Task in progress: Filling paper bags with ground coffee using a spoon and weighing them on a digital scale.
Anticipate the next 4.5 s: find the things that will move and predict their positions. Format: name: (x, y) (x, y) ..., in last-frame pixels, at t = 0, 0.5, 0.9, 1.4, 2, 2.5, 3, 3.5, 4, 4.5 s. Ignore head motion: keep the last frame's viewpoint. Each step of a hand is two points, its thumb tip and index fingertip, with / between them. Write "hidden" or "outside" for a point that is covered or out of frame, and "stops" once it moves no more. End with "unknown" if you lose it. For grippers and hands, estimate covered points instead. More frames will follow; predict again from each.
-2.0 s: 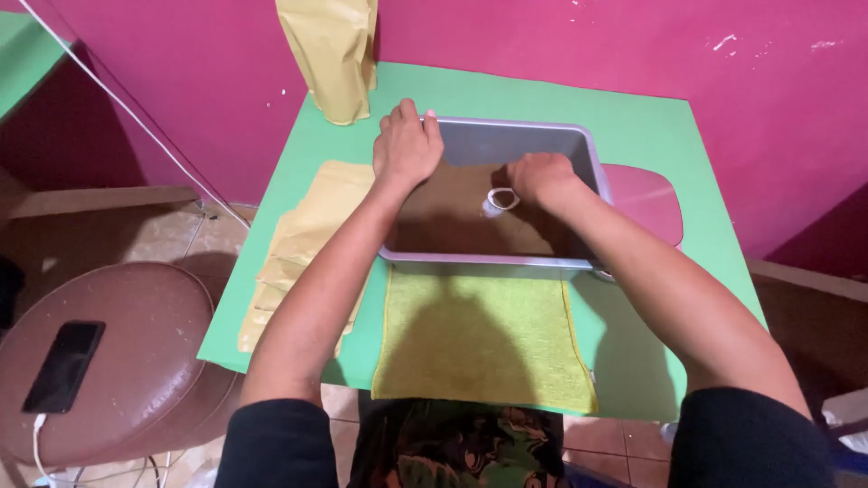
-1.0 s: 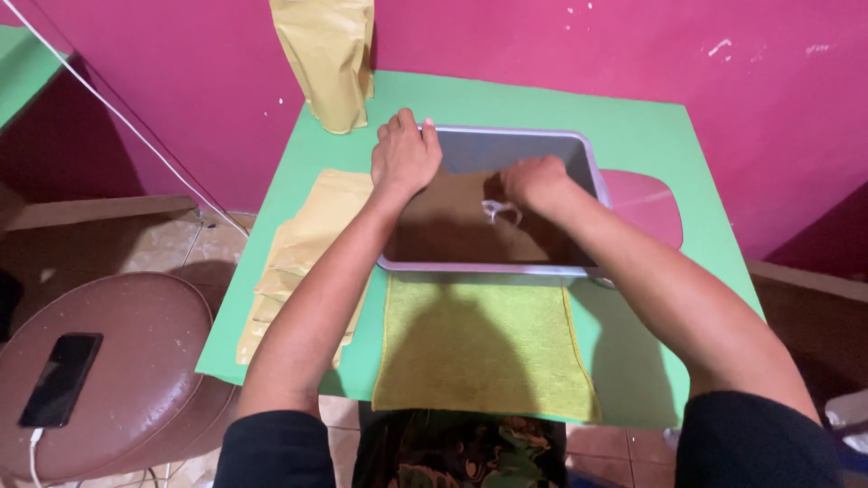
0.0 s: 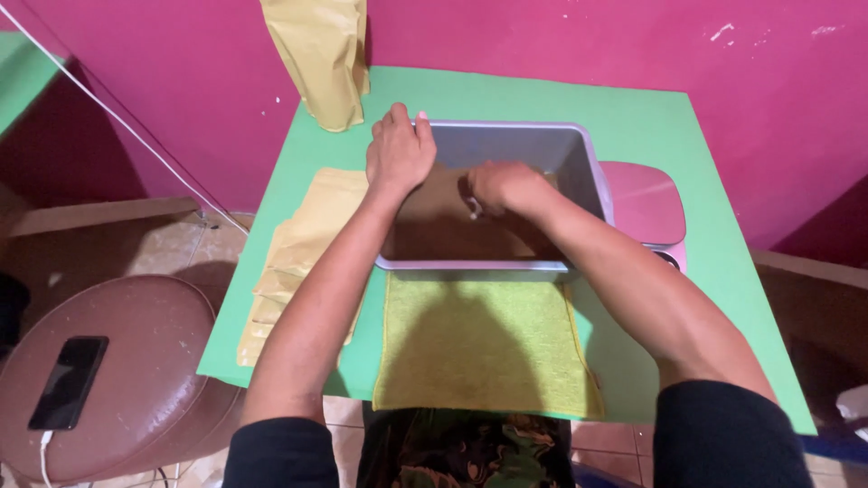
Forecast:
white plastic spoon: (475, 206) (486, 197) (476, 205) (481, 205) (524, 221) (509, 194) (497, 199) (488, 207) (479, 215) (482, 212)
right hand: (478, 202)/(477, 206) (506, 173)/(508, 182) (503, 214)/(490, 216) (508, 180)/(512, 187) (545, 213)/(538, 202) (516, 187)/(514, 187) (511, 202)/(510, 189) (488, 213)/(492, 196) (484, 213)/(493, 209) (485, 219)/(489, 217)

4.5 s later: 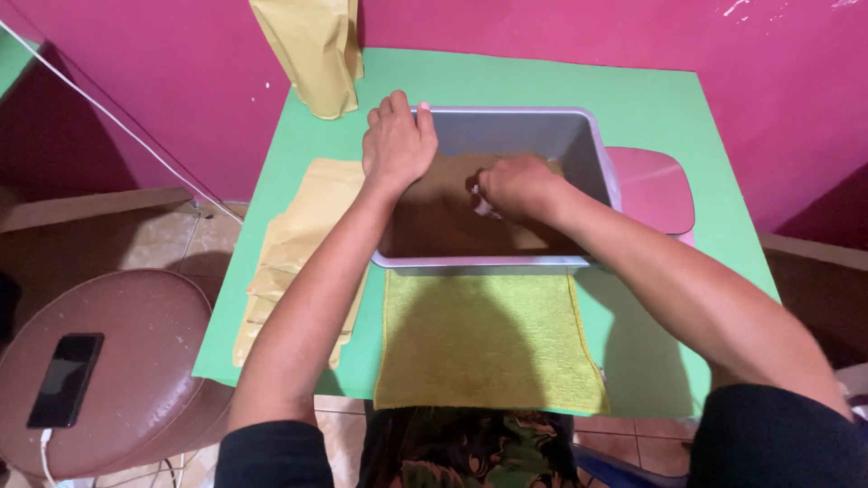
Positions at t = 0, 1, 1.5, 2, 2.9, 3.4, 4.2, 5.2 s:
white plastic spoon: (481, 202) (489, 197) (476, 199) (456, 198) (443, 191) (449, 193) stops
left hand: (422, 105)/(407, 112) (422, 107)/(400, 100) (421, 106)/(403, 103) (421, 106)/(403, 105) (418, 106)/(401, 105) (415, 106)/(398, 104) (416, 104)/(399, 103) (407, 100)/(392, 96)
right hand: (484, 210)/(489, 207) (507, 186)/(504, 186) (483, 177)/(487, 182) (462, 204)/(462, 192) (446, 193)/(452, 189) (467, 207)/(474, 193) (467, 188)/(468, 183) (469, 166)/(468, 164)

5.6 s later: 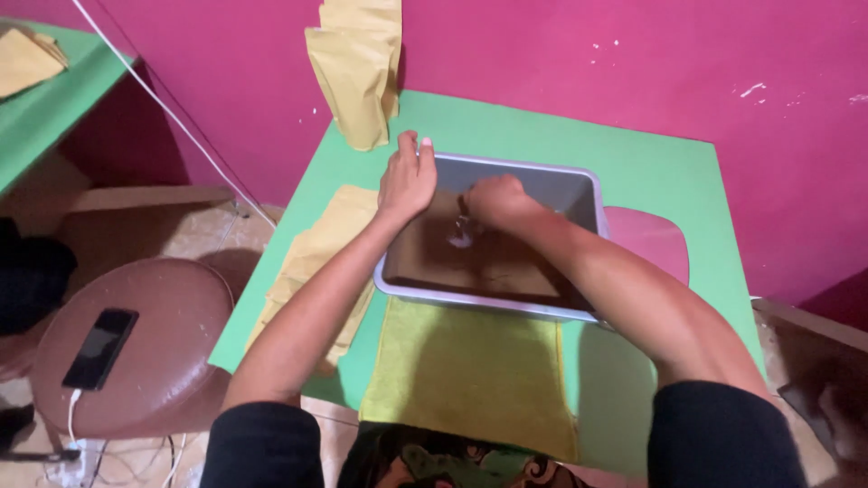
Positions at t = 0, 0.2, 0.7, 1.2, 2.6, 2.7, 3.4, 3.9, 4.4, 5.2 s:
white plastic spoon: (462, 230) (445, 226) (456, 235) (495, 235) (532, 239) (550, 269) (556, 293) (547, 255) (529, 255) (492, 276)
left hand: (425, 140)/(416, 137) (422, 140)/(414, 134) (422, 139)/(415, 135) (462, 148)/(443, 151) (488, 155)/(469, 168) stops
right hand: (479, 210)/(478, 211) (452, 226)/(447, 229) (447, 234)/(457, 241) (513, 226)/(527, 214) (538, 219)/(544, 221) (541, 230)/(544, 238) (559, 261)/(564, 283) (540, 214)/(543, 226) (535, 226)/(535, 239) (511, 264)/(510, 267)

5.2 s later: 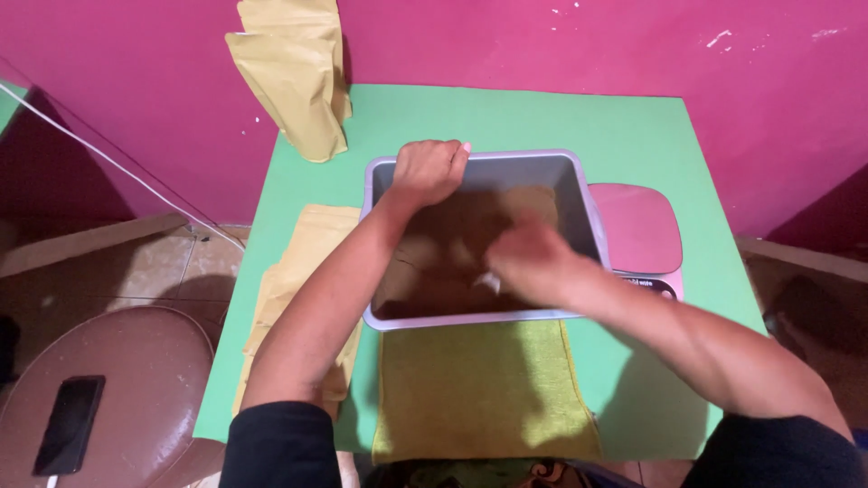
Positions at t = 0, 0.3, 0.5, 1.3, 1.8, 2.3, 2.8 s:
white plastic spoon: (490, 281) (500, 245) (465, 286) (463, 243) (445, 235) (441, 226) (414, 203)
left hand: (467, 150)/(452, 168) (466, 149)/(452, 168) (466, 142)/(454, 165) (458, 134)/(450, 159) (468, 141)/(455, 156) (463, 128)/(458, 145) (455, 122)/(454, 133)
right hand: (508, 265)/(507, 268) (493, 228)/(497, 237) (476, 271)/(481, 277) (455, 234)/(464, 239) (441, 207)/(445, 219) (431, 198)/(433, 201) (439, 199)/(441, 205)

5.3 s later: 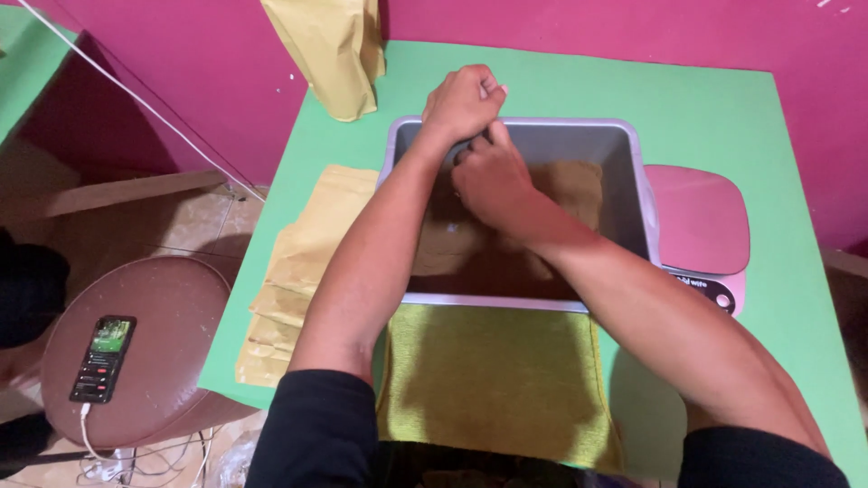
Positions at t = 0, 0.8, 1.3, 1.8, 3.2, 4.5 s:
white plastic spoon: (458, 201) (468, 197) (459, 207) (457, 233) (477, 190) hidden
right hand: (460, 165)/(465, 173) (491, 170)/(492, 184) (500, 178)/(498, 195) (468, 205)/(476, 222) (505, 175)/(505, 186) (592, 151)/(589, 165)

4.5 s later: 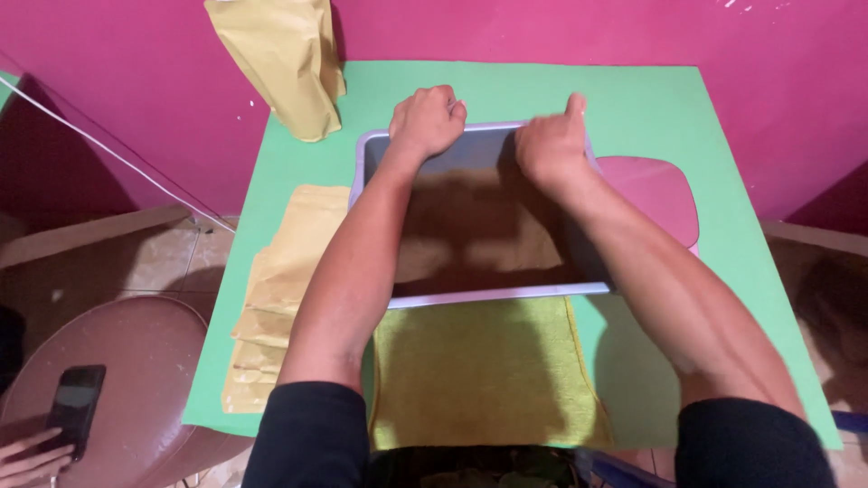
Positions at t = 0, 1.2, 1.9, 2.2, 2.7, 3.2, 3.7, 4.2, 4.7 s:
white plastic spoon: hidden (538, 194) (525, 190) (499, 190) (466, 184) (434, 178) (442, 174) (506, 176) (530, 178)
left hand: (457, 104)/(447, 118) (472, 110)/(450, 126) (474, 117)/(453, 132) (461, 112)/(453, 120) stops
right hand: (539, 149)/(538, 162) (545, 161)/(544, 172) (528, 163)/(535, 169) (513, 162)/(513, 175) (457, 177)/(462, 184) (458, 165)/(457, 177) (478, 154)/(470, 158) (532, 137)/(527, 143) (548, 144)/(545, 157)

